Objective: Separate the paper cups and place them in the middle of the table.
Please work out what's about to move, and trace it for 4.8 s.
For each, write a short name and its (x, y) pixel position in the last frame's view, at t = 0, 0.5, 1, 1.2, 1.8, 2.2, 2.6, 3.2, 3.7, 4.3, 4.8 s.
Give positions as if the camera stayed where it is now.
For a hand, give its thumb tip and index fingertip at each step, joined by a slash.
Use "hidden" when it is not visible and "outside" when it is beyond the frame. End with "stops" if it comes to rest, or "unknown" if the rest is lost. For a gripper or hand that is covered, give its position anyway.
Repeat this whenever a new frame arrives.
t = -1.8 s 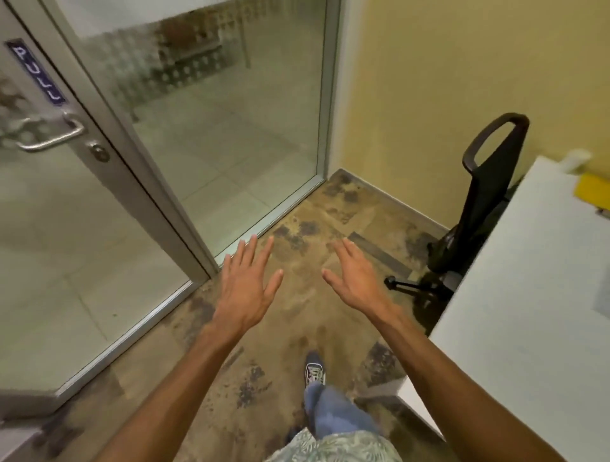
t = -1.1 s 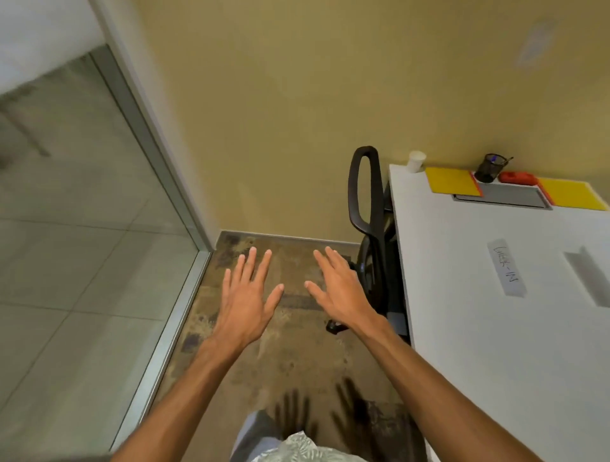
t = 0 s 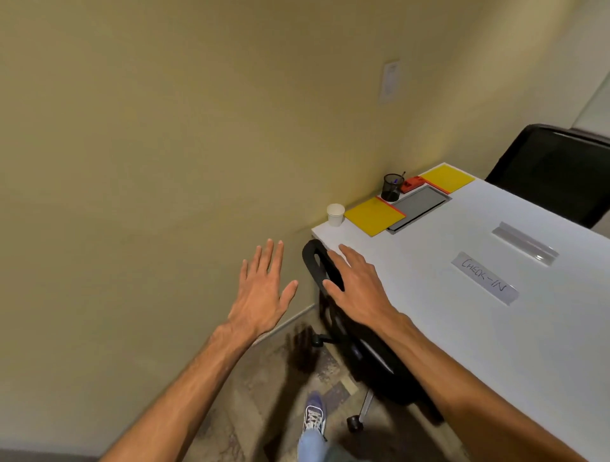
white paper cup: (335, 216) (335, 216) (335, 216) (335, 216) (337, 216) (345, 211) (376, 214) (407, 230) (473, 297) (563, 338) (586, 325)
white paper cup: (335, 212) (335, 212) (335, 212) (335, 212) (337, 212) (346, 208) (374, 207) (409, 219) (465, 250) (506, 269) (509, 274)
left hand: (294, 277)/(276, 241) (318, 205)/(304, 180) (338, 201)/(326, 172) (341, 209)/(326, 186) (346, 215)/(329, 203) (352, 211)/(342, 200) (374, 209)/(376, 195) (409, 221)/(411, 207) (476, 252)/(472, 231) (519, 282)/(517, 259) (524, 283)/(517, 263)
right hand: (326, 278)/(332, 248) (334, 217)/(343, 201) (346, 205)/(359, 193) (344, 209)/(358, 200) (344, 214)/(359, 210) (348, 213)/(363, 209) (363, 214)/(388, 209) (391, 226)/(414, 221) (445, 293)/(482, 293) (531, 326)/(576, 342) (559, 315)/(604, 329)

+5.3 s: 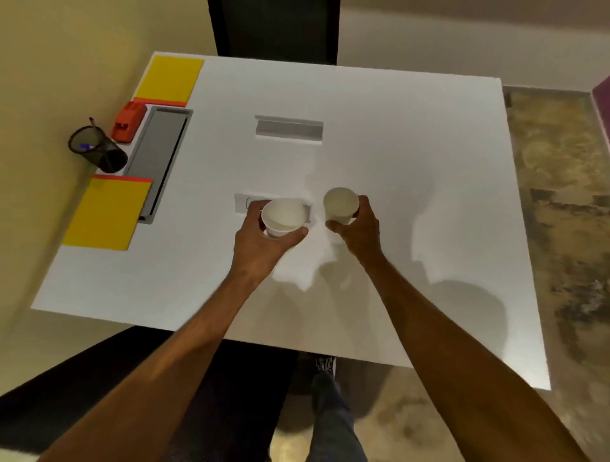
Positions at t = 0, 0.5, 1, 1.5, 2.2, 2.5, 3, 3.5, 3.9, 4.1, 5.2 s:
white paper cup: (283, 217) (295, 212) (291, 222) (299, 235) (376, 383) outside outside outside outside outside outside
left hand: (308, 231)/(278, 204) (318, 221)/(287, 201) (313, 232)/(282, 210) (324, 248)/(291, 221) (409, 444)/(379, 349) outside/(515, 421) outside outside outside outside outside
right hand: (326, 224)/(349, 203) (330, 224)/(347, 204) (332, 228)/(347, 205) (350, 234)/(366, 216) (348, 407)/(385, 360) outside outside outside outside outside outside

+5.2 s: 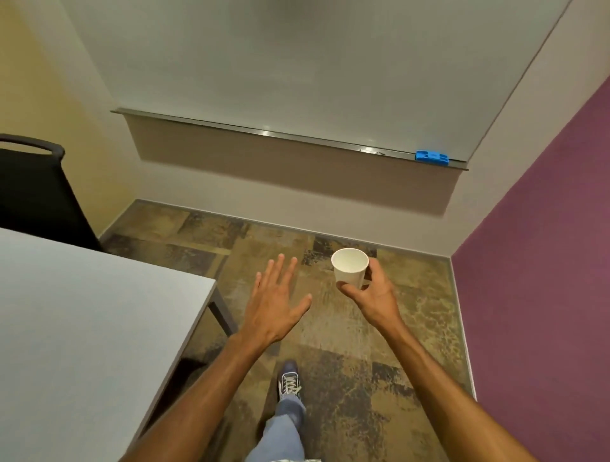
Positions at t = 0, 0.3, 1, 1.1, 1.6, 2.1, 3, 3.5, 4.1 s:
white paper cup: (350, 268) (307, 203) (209, 133) (199, 128) (155, 121) (79, 137) outside outside outside
left hand: (310, 293)/(291, 254) (279, 224)/(258, 199) (203, 156)/(173, 146) (195, 151)/(164, 144) (162, 139)/(128, 139) (93, 153)/(55, 159) outside (8, 276)/outside (10, 285)/outside
right hand: (338, 286)/(355, 259) (300, 217)/(311, 194) (208, 144)/(209, 130) (199, 139)/(198, 125) (162, 131)/(151, 117) (90, 144)/(72, 134) outside outside (2, 322)/outside

